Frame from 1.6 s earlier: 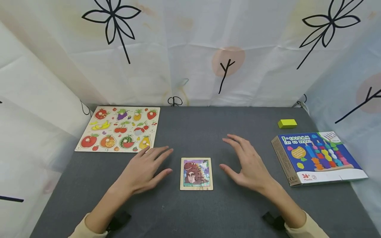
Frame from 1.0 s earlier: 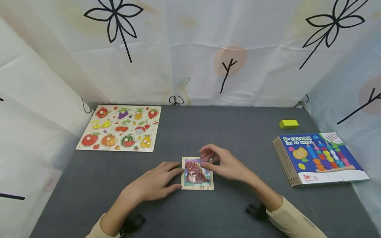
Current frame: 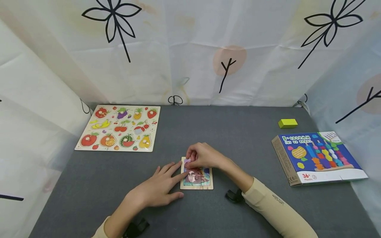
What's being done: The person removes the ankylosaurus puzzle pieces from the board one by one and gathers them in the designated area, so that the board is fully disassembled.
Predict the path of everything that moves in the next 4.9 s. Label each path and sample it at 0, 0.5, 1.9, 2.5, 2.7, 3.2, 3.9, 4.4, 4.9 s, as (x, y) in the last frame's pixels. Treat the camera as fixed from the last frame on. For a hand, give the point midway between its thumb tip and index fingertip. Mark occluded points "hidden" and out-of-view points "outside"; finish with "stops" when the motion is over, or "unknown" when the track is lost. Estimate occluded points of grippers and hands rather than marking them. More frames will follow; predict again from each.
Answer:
purple and red corner puzzle piece: (188, 163) (187, 163) (189, 164) (209, 156) (215, 152) (219, 148) (220, 150) (220, 150) hidden
right hand: (186, 165) (186, 165) (189, 163) (210, 155) (216, 151) (221, 147) (222, 148) (222, 148) (215, 152)

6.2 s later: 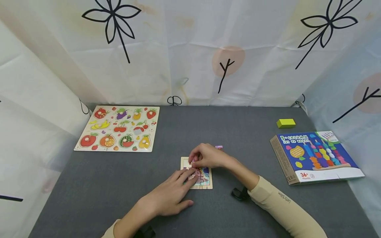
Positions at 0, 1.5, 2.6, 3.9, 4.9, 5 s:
purple and brown edge puzzle piece: (195, 161) (216, 152) (235, 147) (235, 148) hidden hidden
right hand: (190, 166) (215, 151) (236, 146) (235, 147) (212, 159) (209, 160)

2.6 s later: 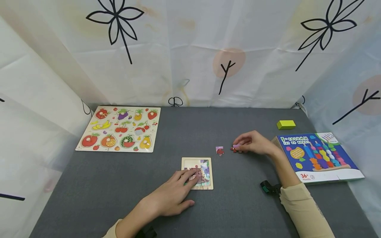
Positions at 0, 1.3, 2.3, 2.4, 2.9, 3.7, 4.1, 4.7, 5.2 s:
white, green and purple corner puzzle piece: (205, 164) (205, 164) (205, 164) (205, 164) (204, 164) (204, 165) (204, 164) (214, 159) (236, 149)
right hand: (236, 147) (235, 147) (213, 159) (210, 160) (202, 166) (202, 167) (202, 164) (214, 158) (238, 148)

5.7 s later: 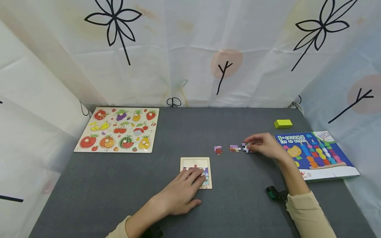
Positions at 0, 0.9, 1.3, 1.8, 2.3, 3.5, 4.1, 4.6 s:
right hand: (246, 146) (251, 146) (250, 145) (250, 145) (250, 145) (206, 160) (186, 168) (185, 171)

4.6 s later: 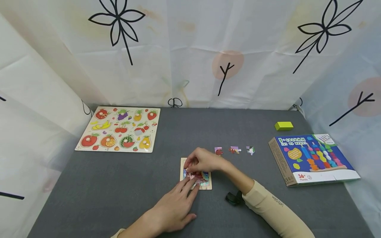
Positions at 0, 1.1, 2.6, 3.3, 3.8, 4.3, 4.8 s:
dinosaur face edge puzzle piece: (188, 173) (196, 172) (221, 164) stops
right hand: (185, 172) (193, 169) (220, 164) (221, 162) (215, 163) (203, 165) (194, 171)

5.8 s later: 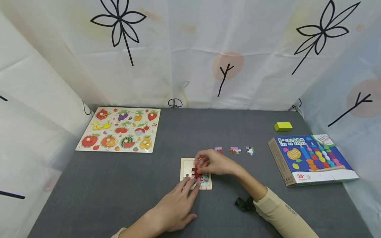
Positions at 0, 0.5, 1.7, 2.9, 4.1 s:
red-brown center puzzle piece: (196, 172) (206, 169) (236, 165) (237, 165) hidden
right hand: (196, 170) (206, 167) (237, 163) (235, 162) (204, 170)

